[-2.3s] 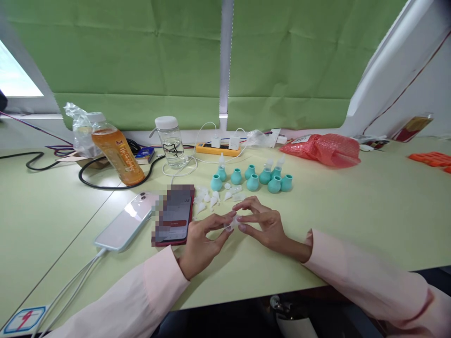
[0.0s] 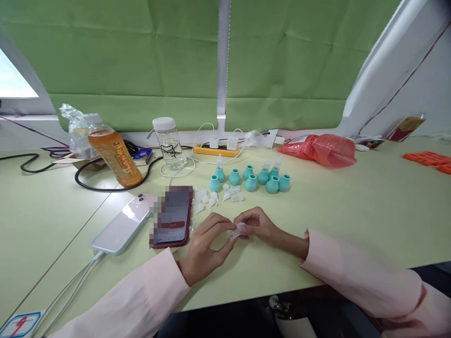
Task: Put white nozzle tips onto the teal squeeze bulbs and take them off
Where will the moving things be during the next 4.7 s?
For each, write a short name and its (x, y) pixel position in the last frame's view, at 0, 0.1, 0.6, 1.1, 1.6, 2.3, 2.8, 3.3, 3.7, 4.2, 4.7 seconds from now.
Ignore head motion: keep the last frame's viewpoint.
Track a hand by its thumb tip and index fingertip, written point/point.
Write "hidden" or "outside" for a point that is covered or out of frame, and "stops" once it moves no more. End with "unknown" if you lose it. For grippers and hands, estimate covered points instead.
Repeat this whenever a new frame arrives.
teal squeeze bulb: (251, 184) (251, 184) (251, 184) (249, 189) (251, 214) (249, 219) (246, 220) (224, 228) (213, 237) (216, 232) (218, 232)
clear plastic connector: (238, 230) (238, 231) (230, 223) (223, 216) (227, 215) (229, 218) (227, 218) (214, 206) (218, 213) (224, 216) (229, 220)
white nozzle tip: hidden hidden hidden hidden hidden hidden hidden hidden hidden (235, 188) (237, 213)
left hand: (236, 237)/(242, 231) (236, 237)/(239, 230) (233, 230)/(228, 223) (231, 222)/(220, 213) (226, 216)/(225, 209) (232, 222)/(232, 210) (232, 225)/(232, 213) (215, 202)/(223, 207) (223, 210)/(228, 212) (229, 216)/(231, 225) (234, 224)/(229, 243)
right hand: (237, 232)/(234, 235) (240, 229)/(233, 228) (247, 188)/(253, 171) (250, 195)/(253, 186) (238, 221)/(240, 207) (243, 220)/(240, 216) (232, 232)/(237, 221) (238, 221)/(235, 205) (229, 202)/(223, 194) (236, 193)/(230, 188) (239, 216)/(234, 209)

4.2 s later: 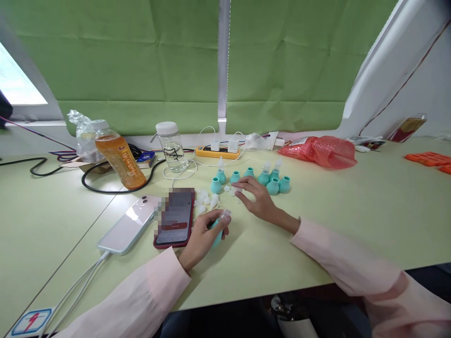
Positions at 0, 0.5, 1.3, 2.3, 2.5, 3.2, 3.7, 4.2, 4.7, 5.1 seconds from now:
teal squeeze bulb: (217, 233) (219, 232) (219, 232) (255, 187) stops
clear plastic connector: (225, 217) (230, 221) (230, 224) (252, 186) (257, 178) stops
clear plastic connector: hidden hidden hidden hidden (211, 219) (226, 223) (228, 217) (231, 220) (234, 219) (235, 220)
white nozzle tip: (236, 190) (237, 214) (236, 218) (261, 174) stops
left hand: (230, 217)/(232, 226) (235, 225)/(230, 243) (234, 231)/(240, 219) (192, 229)/(201, 229) (211, 222)/(214, 217) (213, 219)/(208, 221) (222, 219)/(224, 219) (227, 217)/(231, 216) (230, 224)/(235, 211) (231, 226)/(237, 214)
right hand: (236, 194)/(230, 189) (239, 217)/(235, 210) (238, 225)/(237, 219) (256, 181)/(258, 169) (239, 203)/(235, 200) (235, 214)/(229, 203) (230, 222)/(225, 215) (233, 219)/(227, 217) (235, 214)/(229, 218) (235, 215)/(229, 217)

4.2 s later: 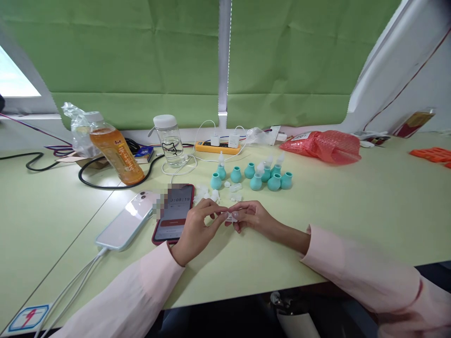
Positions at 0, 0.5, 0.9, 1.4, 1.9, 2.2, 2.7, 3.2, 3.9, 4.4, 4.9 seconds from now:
teal squeeze bulb: (216, 182) (216, 182) (216, 182) (216, 182) (216, 179) (232, 180) (253, 216) (248, 223) (245, 226) (201, 223) (210, 221)
clear plastic connector: (231, 217) (234, 216) (235, 216) (232, 216) (222, 203) (218, 203) (231, 218) (231, 222) (229, 219) (198, 198) (215, 202)
left hand: (227, 214)/(231, 212) (231, 220)/(235, 207) (231, 223)/(237, 211) (230, 222)/(231, 212) (222, 210)/(222, 192) (223, 211)/(218, 196) (235, 225)/(235, 216) (235, 226)/(236, 221) (235, 224)/(234, 213) (198, 195)/(205, 197) (221, 207)/(223, 214)
right hand: (233, 216)/(228, 214) (235, 210)/(229, 214) (236, 211)/(229, 213) (236, 206)/(230, 203) (212, 182)/(218, 180) (228, 187)/(229, 177) (248, 215)/(244, 214) (246, 221)/(242, 220) (235, 239)/(232, 227) (228, 200)/(224, 193) (223, 197)/(218, 195)

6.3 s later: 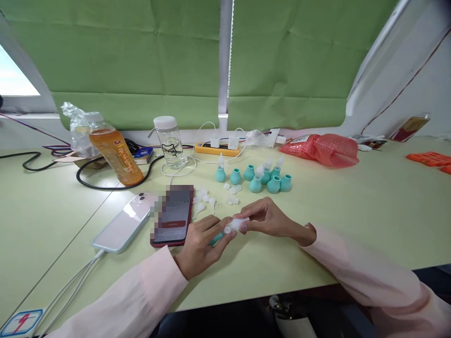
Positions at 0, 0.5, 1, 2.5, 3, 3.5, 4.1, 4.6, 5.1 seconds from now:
teal squeeze bulb: (217, 238) (275, 192) (264, 196) stops
clear plastic connector: (229, 228) (276, 181) (269, 187) stops
white nozzle tip: (238, 223) (277, 173) (272, 181) (269, 181) stops
left hand: (233, 234)/(237, 222) (227, 231)/(231, 227) (226, 229)/(227, 231) (226, 231)/(226, 228) (224, 229)/(225, 224) (227, 227)/(228, 225) stops
right hand: (241, 231)/(230, 222) (273, 171)/(275, 176) (270, 175)/(272, 181) (224, 202)/(220, 200) (226, 205)/(223, 207) (231, 223)/(222, 222) (231, 226)/(220, 219) (231, 227)/(220, 219) (232, 228)/(221, 224)

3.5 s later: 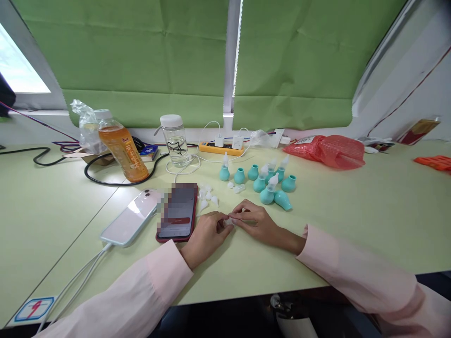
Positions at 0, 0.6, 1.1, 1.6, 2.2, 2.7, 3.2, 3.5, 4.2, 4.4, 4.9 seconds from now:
right hand: (235, 221)/(226, 220) (235, 224)/(224, 217) (235, 225)/(224, 217) (236, 226)/(225, 222) (235, 226)/(224, 222) (236, 227)/(224, 222) (238, 224)/(229, 221) (238, 225)/(227, 222) (240, 227)/(229, 220) (240, 227)/(228, 219) (281, 181)/(280, 185)

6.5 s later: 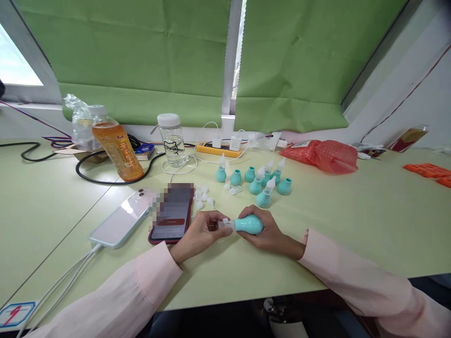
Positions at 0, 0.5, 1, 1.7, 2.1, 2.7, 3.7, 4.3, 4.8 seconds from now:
teal squeeze bulb: (250, 224) (248, 223) (252, 227) (254, 228) (252, 216) (253, 225) (217, 183) stops
clear plastic connector: (227, 225) (230, 226) (234, 234) (242, 223) (236, 213) (235, 216) (217, 174) (218, 178) (218, 178)
white nozzle tip: hidden hidden hidden hidden (220, 203) (225, 210) (216, 168) (219, 171) (219, 171)
left hand: (234, 230)/(232, 227) (232, 230)/(236, 227) (231, 238)/(244, 222) (204, 209)/(216, 206) (221, 206)/(221, 197) (225, 212)/(227, 208) (207, 193)/(209, 185) (211, 203)/(223, 198) (215, 215)/(218, 210)
right hand: (240, 231)/(242, 221) (236, 233)/(237, 221) (248, 243)/(239, 229) (249, 233)/(242, 229) (241, 222)/(239, 216) (238, 226)/(237, 218) (214, 178)/(214, 174) (226, 202)/(224, 187) (230, 210)/(225, 200)

